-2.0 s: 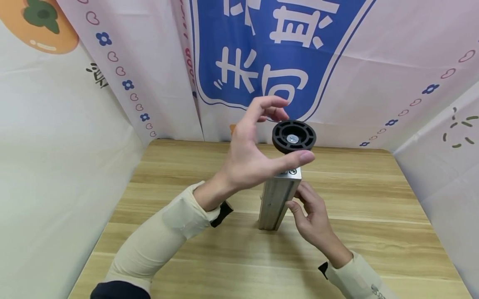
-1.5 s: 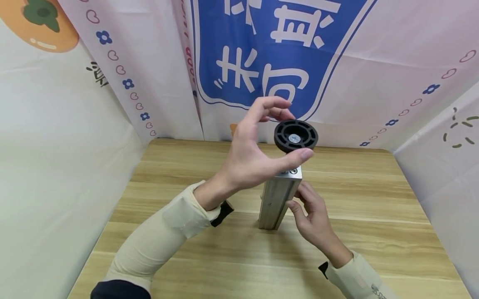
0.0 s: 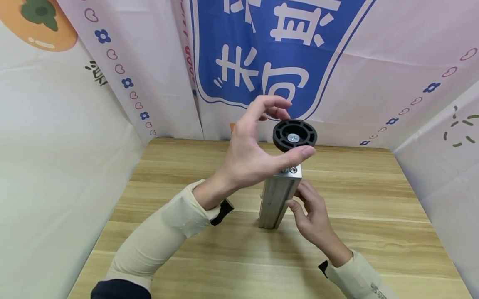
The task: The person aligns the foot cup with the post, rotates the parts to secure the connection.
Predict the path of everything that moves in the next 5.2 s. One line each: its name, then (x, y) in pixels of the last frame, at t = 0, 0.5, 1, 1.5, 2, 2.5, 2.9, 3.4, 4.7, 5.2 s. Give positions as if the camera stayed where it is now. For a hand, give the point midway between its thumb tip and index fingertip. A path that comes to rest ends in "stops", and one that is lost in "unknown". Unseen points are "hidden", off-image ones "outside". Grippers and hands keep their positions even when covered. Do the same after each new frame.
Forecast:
left hand: (291, 129) (285, 123) (291, 130) (289, 130) (285, 125) (290, 129) (291, 131) (286, 128) (287, 129) (280, 117)

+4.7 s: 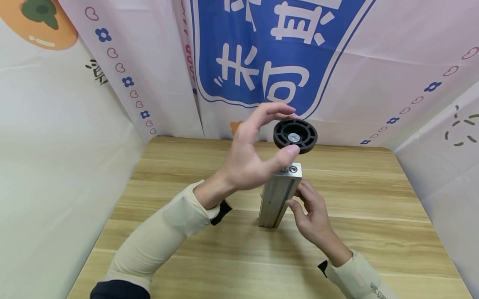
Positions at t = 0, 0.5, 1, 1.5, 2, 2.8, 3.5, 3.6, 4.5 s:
left hand: (287, 128) (280, 116) (295, 131) (291, 130) (287, 128) (295, 133) (291, 130) stops

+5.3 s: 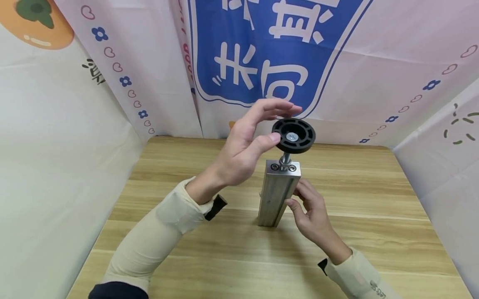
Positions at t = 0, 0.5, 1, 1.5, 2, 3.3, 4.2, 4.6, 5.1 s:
left hand: (279, 120) (290, 130) (284, 126) (280, 123) (280, 123) (282, 128) (290, 133) (287, 132) (281, 128)

